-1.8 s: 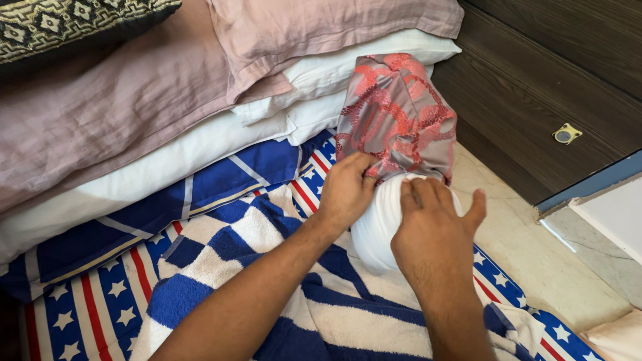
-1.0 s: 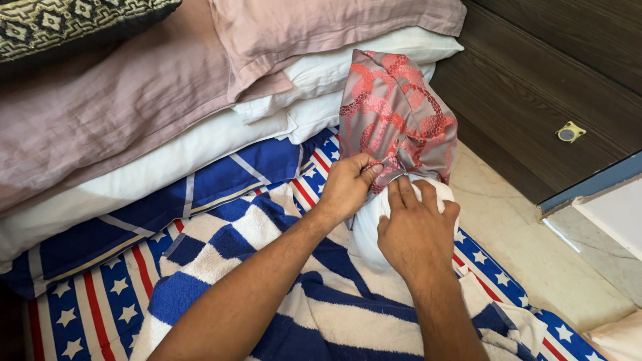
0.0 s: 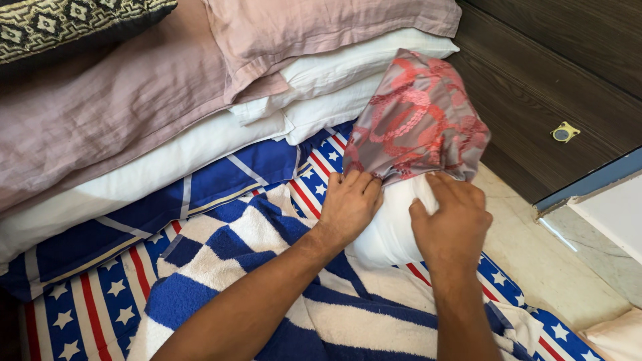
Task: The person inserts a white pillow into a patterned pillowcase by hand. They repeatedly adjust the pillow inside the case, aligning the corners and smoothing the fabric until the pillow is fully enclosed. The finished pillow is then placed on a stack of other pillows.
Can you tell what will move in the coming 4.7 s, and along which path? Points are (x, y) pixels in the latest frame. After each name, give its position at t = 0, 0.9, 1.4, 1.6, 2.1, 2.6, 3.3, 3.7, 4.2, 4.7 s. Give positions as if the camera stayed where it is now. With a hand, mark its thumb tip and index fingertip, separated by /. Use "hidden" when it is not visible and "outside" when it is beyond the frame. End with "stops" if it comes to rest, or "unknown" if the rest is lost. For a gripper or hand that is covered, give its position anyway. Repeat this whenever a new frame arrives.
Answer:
small white pillow: (398, 221) (366, 241) (363, 245) (360, 250) (363, 241) (360, 240) (355, 244) (351, 247) (345, 240) (346, 237)
grey and red patterned pillowcase: (418, 120) (376, 170) stops
left hand: (381, 194)/(378, 183) (375, 199)/(375, 192) (380, 214)/(380, 204) (381, 221)/(380, 214) (338, 211)/(332, 208) (335, 199)/(329, 194) (335, 213)/(331, 209) (334, 212)/(329, 209) (328, 208)/(318, 201) (332, 204)/(327, 202)
right hand: (415, 201)/(429, 174) (382, 223)/(394, 209) (375, 230)/(384, 213) (377, 236)/(385, 216) (383, 220)/(391, 214) (378, 221)/(390, 211) (383, 224)/(391, 216) (374, 228)/(391, 217) (347, 237)/(375, 218) (354, 230)/(379, 205)

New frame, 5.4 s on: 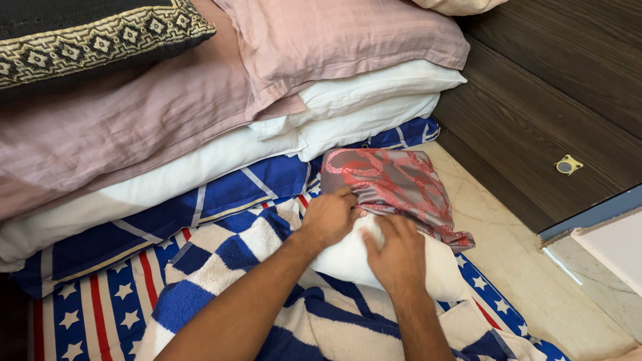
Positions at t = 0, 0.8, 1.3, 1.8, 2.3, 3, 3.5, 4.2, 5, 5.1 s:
small white pillow: (361, 249) (384, 225) (406, 224) (386, 237) (377, 229) (379, 227) (382, 238) (355, 245) (387, 266) (387, 268)
grey and red patterned pillowcase: (391, 189) (393, 181) (386, 141) (379, 148) (386, 154) (388, 153) (380, 149) (358, 161) (434, 213) (430, 213)
left hand: (364, 215)/(352, 209) (346, 209)/(341, 196) (379, 201)/(374, 171) (371, 200)/(377, 188) (378, 198)/(376, 188) (378, 198)/(380, 194) (376, 201)/(367, 176) (344, 225)/(333, 186) (369, 230)/(375, 212) (368, 233)/(372, 223)
right hand: (361, 236)/(379, 214) (382, 241)/(394, 216) (434, 228)/(438, 218) (381, 250)/(395, 209) (362, 246)/(385, 204) (358, 243)/(378, 215) (408, 214)/(402, 206) (393, 221)/(395, 216) (400, 235)/(403, 230) (392, 244)/(396, 235)

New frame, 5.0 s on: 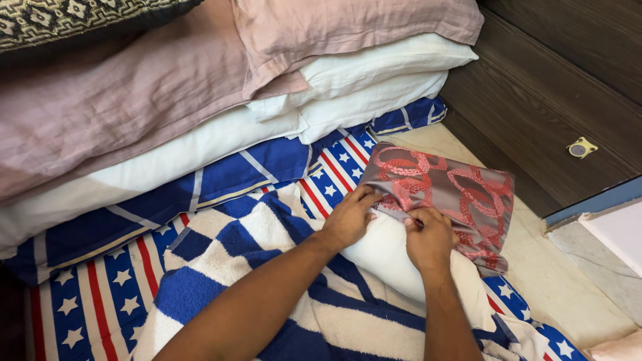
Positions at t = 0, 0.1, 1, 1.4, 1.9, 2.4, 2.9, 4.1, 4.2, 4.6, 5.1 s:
small white pillow: (391, 253) (392, 255) (414, 266) (418, 257) (423, 222) (394, 224) (363, 213) (400, 237) (411, 255) (403, 276) (393, 273)
grey and red patterned pillowcase: (441, 199) (437, 199) (428, 196) (430, 191) (439, 128) (416, 115) (385, 124) (410, 164) (418, 190) (431, 205) (435, 212)
left hand: (373, 216)/(380, 198) (372, 219)/(376, 208) (375, 236)/(367, 220) (374, 228)/(363, 211) (371, 230)/(366, 226) (394, 183)/(381, 161) (359, 157)/(349, 161) (342, 178)/(354, 183) (347, 210)/(349, 215) (343, 210)/(333, 198) (371, 232)/(389, 208)
right hand: (405, 221)/(408, 216) (396, 230)/(401, 221) (487, 236)/(496, 234) (459, 241)/(476, 237) (479, 215)/(473, 183) (400, 211)/(409, 177) (358, 214)/(367, 187) (475, 205)/(468, 212) (477, 212)/(470, 220) (426, 231)/(434, 223) (424, 211)/(432, 214)

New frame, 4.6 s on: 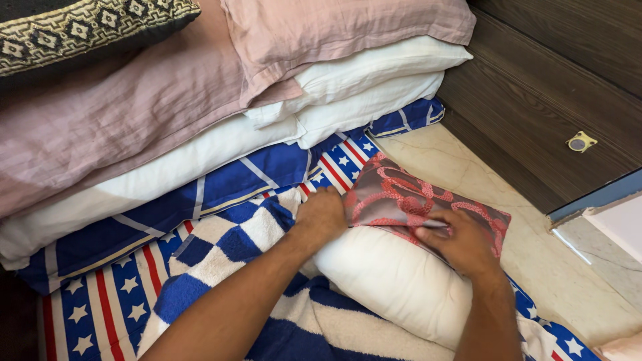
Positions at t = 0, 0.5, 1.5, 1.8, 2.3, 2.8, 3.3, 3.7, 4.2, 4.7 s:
small white pillow: (401, 276) (391, 273) (403, 265) (390, 260) (389, 249) (392, 248) (393, 247) (396, 252) (400, 254) (390, 242)
grey and red patterned pillowcase: (426, 204) (430, 211) (413, 195) (415, 193) (416, 191) (418, 189) (418, 187) (418, 189) (418, 189) (411, 185)
left hand: (340, 212)/(330, 199) (367, 232)/(385, 208) (370, 224)/(370, 216) (371, 215)/(366, 206) (341, 223)/(342, 222) (359, 214)/(354, 193) (355, 212)/(360, 206) (357, 222)/(356, 217) (370, 227)/(372, 215) (363, 205)/(362, 193)
right hand: (422, 230)/(431, 221) (420, 210)/(429, 212) (472, 219)/(480, 206) (401, 221)/(401, 221) (365, 246)/(385, 213) (356, 247)/(377, 208) (352, 240)/(374, 213) (354, 234)/(377, 215) (360, 240)/(378, 215) (381, 235)/(391, 213)

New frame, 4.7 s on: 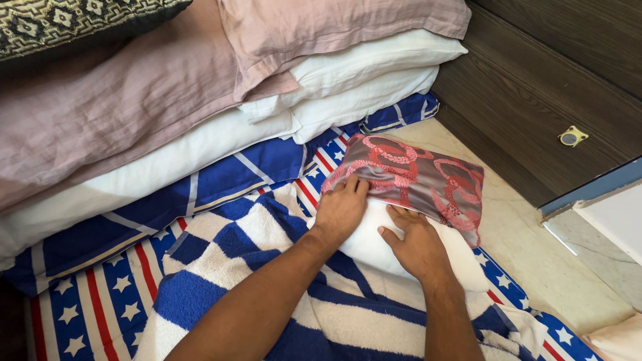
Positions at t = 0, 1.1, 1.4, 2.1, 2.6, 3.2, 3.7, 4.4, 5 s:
small white pillow: (389, 238) (385, 246) (395, 247) (419, 227) (391, 227) (388, 230) (382, 225) (381, 224) (392, 225)
grey and red patterned pillowcase: (411, 180) (408, 184) (411, 184) (437, 130) (418, 120) (409, 125) (401, 123) (406, 121) (420, 125)
left hand: (362, 201)/(361, 188) (366, 210)/(376, 195) (366, 206)/(374, 190) (380, 215)/(385, 204) (392, 179)/(401, 140) (386, 173)/(384, 169) (396, 177)/(377, 170) (401, 173)/(371, 178) (384, 195)/(385, 182)
right hand: (380, 231)/(390, 209) (394, 244)/(397, 232) (429, 248)/(451, 252) (445, 212)/(465, 182) (393, 219)/(403, 189) (397, 224)/(400, 198) (374, 226)/(378, 198) (381, 217)/(392, 192) (398, 214)/(407, 189)

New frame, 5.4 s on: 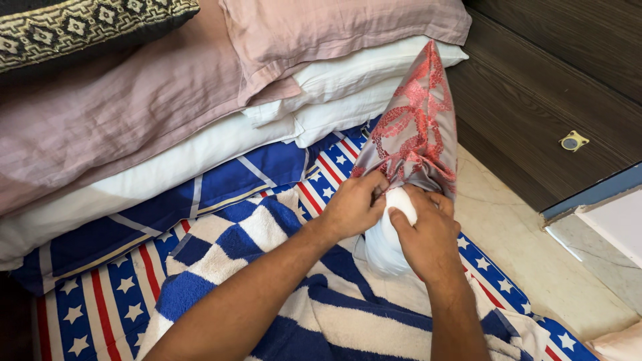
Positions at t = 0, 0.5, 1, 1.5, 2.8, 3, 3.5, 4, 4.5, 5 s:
small white pillow: (389, 226) (376, 220) (391, 224) (385, 243) (407, 243) (409, 245) (414, 248) (407, 239) (416, 252) (416, 254)
grey and red patterned pillowcase: (415, 128) (378, 121) (398, 128) (413, 184) (412, 185) (412, 186) (412, 187) (411, 182) (407, 186) (408, 189)
left hand: (382, 198)/(383, 189) (371, 167)/(352, 153) (372, 178)/(379, 164) (360, 208)/(354, 203) (356, 195)/(358, 181) (360, 200)/(362, 192) (355, 213)/(350, 202) (353, 203)/(347, 192) (373, 221)/(377, 206) (370, 219)/(369, 206)
right hand: (391, 212)/(404, 186) (409, 203)/(406, 188) (436, 197)/(436, 198) (394, 215)/(396, 203) (359, 247)/(368, 203) (361, 243)/(372, 205) (344, 249)/(367, 208) (367, 227)/(391, 207) (358, 239)/(380, 216) (357, 257)/(382, 223)

